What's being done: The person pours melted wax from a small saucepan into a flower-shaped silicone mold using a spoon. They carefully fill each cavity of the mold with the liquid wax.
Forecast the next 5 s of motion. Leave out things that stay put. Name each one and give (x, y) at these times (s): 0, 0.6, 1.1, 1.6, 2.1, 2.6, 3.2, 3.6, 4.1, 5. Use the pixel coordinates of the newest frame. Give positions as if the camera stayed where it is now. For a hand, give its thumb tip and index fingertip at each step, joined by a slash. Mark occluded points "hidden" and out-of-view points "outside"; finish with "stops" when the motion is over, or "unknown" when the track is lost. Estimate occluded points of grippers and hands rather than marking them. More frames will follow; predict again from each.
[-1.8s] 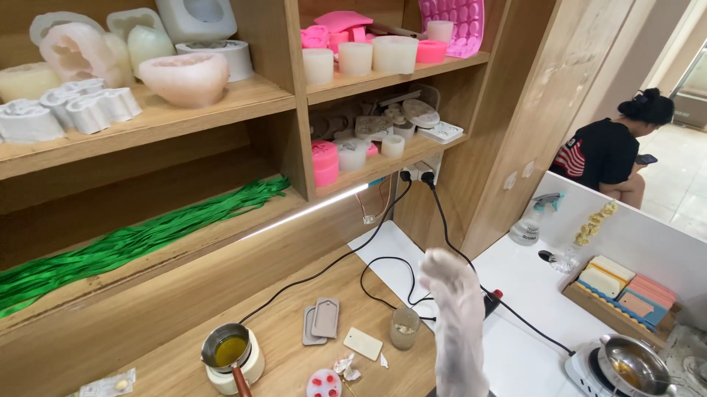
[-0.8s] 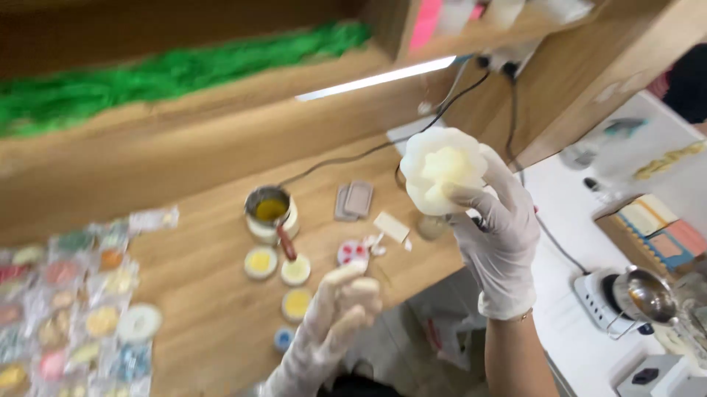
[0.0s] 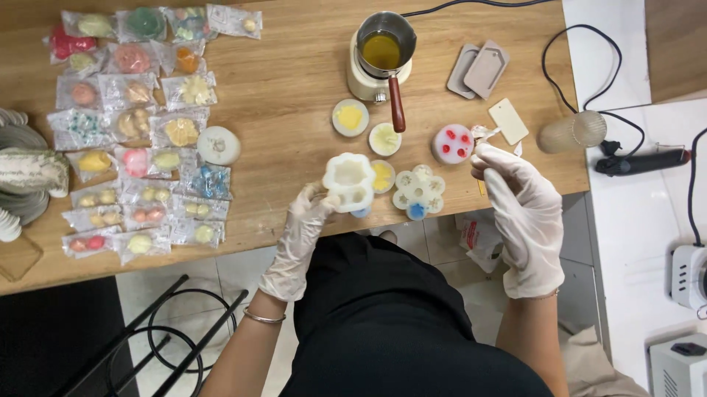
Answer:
white flower-shaped silicone mold: (349, 183) (338, 171) (363, 196) stops
small steel saucepan with wooden handle: (386, 45) (386, 45) (386, 45) (386, 45) (388, 78) (426, 70) stops
long thin gold spoon: (482, 186) (482, 186) (488, 177) (534, 141) (542, 105) (586, 173) (605, 202) (610, 194) (610, 188) (612, 178)
left hand: (338, 199)/(335, 185) (332, 173)/(316, 179) (350, 195)/(343, 196) (385, 156)/(377, 155) (397, 134)/(390, 140) (484, 173)/(485, 158) (492, 160)/(492, 150) (638, 172)/(639, 176) (645, 158)/(648, 170) (616, 146)/(613, 169)
right hand: (484, 171)/(485, 149) (481, 212)/(496, 194) (487, 187)/(499, 185) (551, 153)/(550, 148) (612, 114)/(574, 114) (640, 185)/(607, 181) (649, 238)/(620, 222) (608, 218)/(598, 209) (601, 210)/(591, 206) (616, 201)/(604, 198)

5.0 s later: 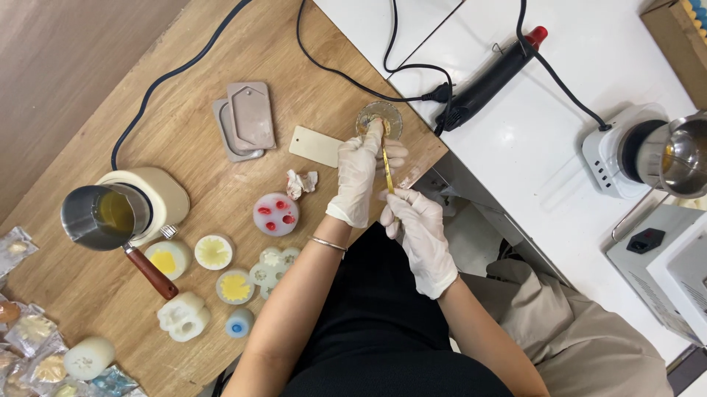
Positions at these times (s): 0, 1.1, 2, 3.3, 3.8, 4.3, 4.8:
long thin gold spoon: (387, 165) (390, 165) (391, 151) (384, 166) (386, 166) (388, 168) (393, 165)
left hand: (377, 122)/(396, 143) (385, 135)/(396, 131) (372, 130)/(381, 132) (376, 125)/(387, 125) (373, 118)/(384, 121) (382, 128)/(393, 124) (385, 128)/(398, 120)
right hand: (393, 199)/(383, 199) (386, 201)/(375, 196) (396, 181)/(401, 163) (382, 202)/(384, 185) (385, 201)/(379, 189) (387, 206)/(387, 190) (393, 201)/(380, 194)

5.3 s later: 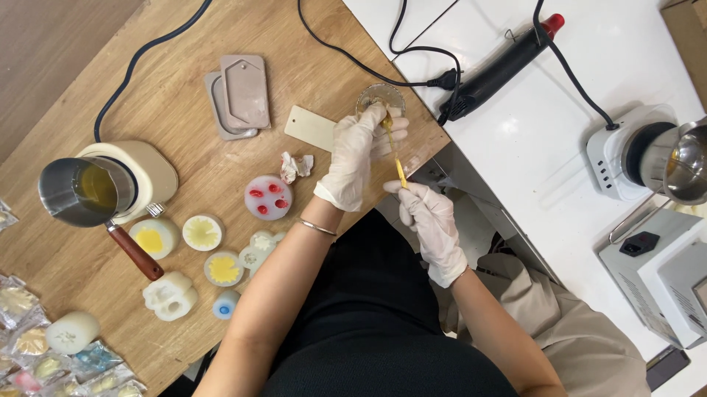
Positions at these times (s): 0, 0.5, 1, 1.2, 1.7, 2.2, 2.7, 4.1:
long thin gold spoon: (395, 158) (409, 154) (411, 159) (407, 158) (387, 182) (409, 194) (420, 149) (420, 139)
left hand: (376, 104)/(392, 115) (372, 115)/(365, 130) (344, 134)/(352, 160) (358, 153)/(383, 161) (373, 211)/(379, 170) (404, 183)/(417, 177) (415, 122)/(427, 128) (412, 105)/(415, 88)
right hand: (406, 193)/(392, 185) (421, 184)/(426, 179) (425, 193)/(428, 175) (422, 193)/(426, 174) (414, 223)/(414, 199) (402, 245)/(392, 228) (420, 195)/(409, 188) (429, 180)/(414, 171)

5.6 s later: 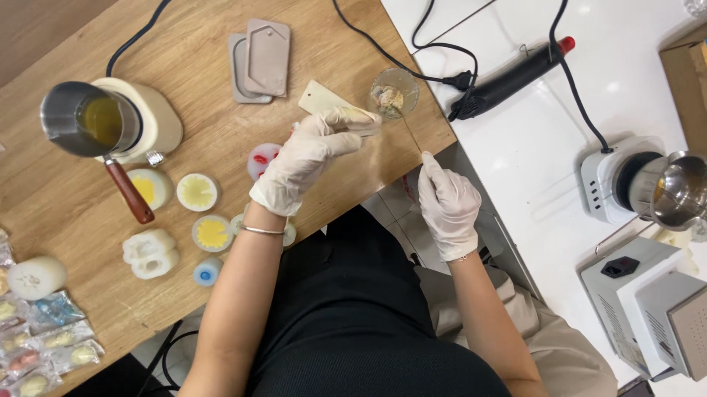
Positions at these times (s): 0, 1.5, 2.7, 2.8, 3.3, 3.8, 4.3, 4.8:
small steel saucepan with wooden handle: (85, 119) (85, 119) (18, 170) (14, 177) (5, 205) outside outside outside
long thin gold spoon: (412, 135) (167, 87) (165, 126) (165, 132) (159, 152) (153, 170) (146, 180) (102, 78)
left hand: (357, 138)/(368, 121) (129, 202)/(150, 164) (79, 210)/(125, 228) (78, 216)/(123, 234) (86, 232)/(124, 252) (79, 248)/(120, 254) (68, 264)/(107, 266) (55, 224)/(105, 240)
right hand: (430, 168)/(429, 153) (136, 88)/(147, 93) (151, 127)/(151, 126) (149, 131)/(151, 132) (131, 159)/(137, 154) (134, 181)/(137, 178) (126, 191)/(128, 187) (161, 225)/(174, 184)

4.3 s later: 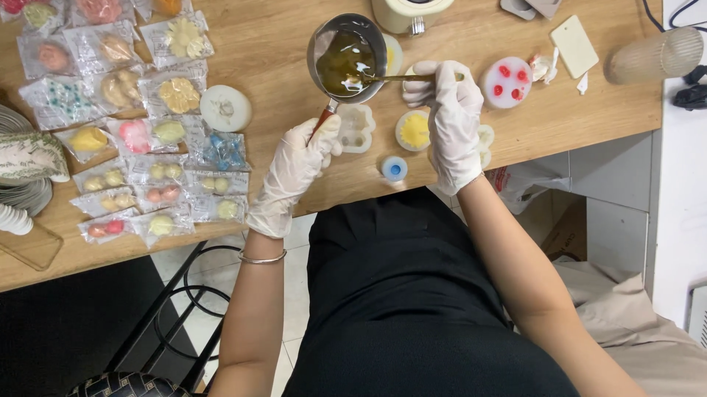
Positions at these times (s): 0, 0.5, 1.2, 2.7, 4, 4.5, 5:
white flower-shaped silicone mold: (353, 128) (353, 128) (353, 128) outside outside (375, 54) (317, 75)
small steel saucepan with wooden handle: (347, 58) (373, 17) outside stops
long thin gold spoon: (402, 77) outside stops
left hand: (336, 121)/(340, 143) (353, 77)/(360, 114) outside/(406, 40) outside outside (348, 62)/(358, 55) (295, 82)/(305, 76)
right hand: (444, 67)/(422, 69) (474, 104)/(475, 78) (481, 156)/(470, 149) outside outside (594, 96)/(557, 77) (548, 40)/(568, 7)

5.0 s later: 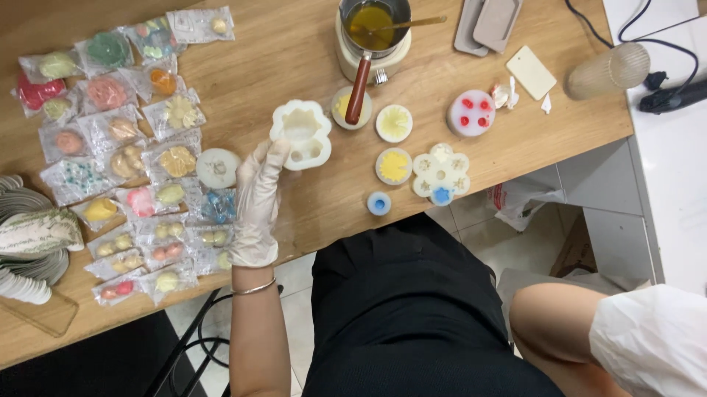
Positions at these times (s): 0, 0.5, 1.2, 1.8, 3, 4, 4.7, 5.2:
white flower-shaped silicone mold: (300, 135) (359, 160) (355, 167) stops
small steel saucepan with wooden handle: (374, 23) (374, 23) (388, 9) (372, 41) (318, 132) (308, 132) (318, 133) (298, 124)
long thin gold spoon: (404, 24) (404, 24) (428, 7) (426, 48) (379, 132) (377, 141) (377, 138) (379, 152)
left hand: (280, 143)/(290, 135) (347, 165)/(338, 155) (384, 62)/(395, 89) (367, 104)/(370, 128) (326, 182)/(326, 198) (317, 180)/(318, 198) (326, 181)/(322, 193) (309, 174)/(309, 190)
right hand: (499, 97)/(512, 65) (439, 16)/(451, 7) (456, 8)/(437, 5) (485, 29)/(451, 39) (435, 105)/(407, 114) (430, 123)/(405, 127) (428, 118)/(405, 124) (406, 143)/(391, 147)

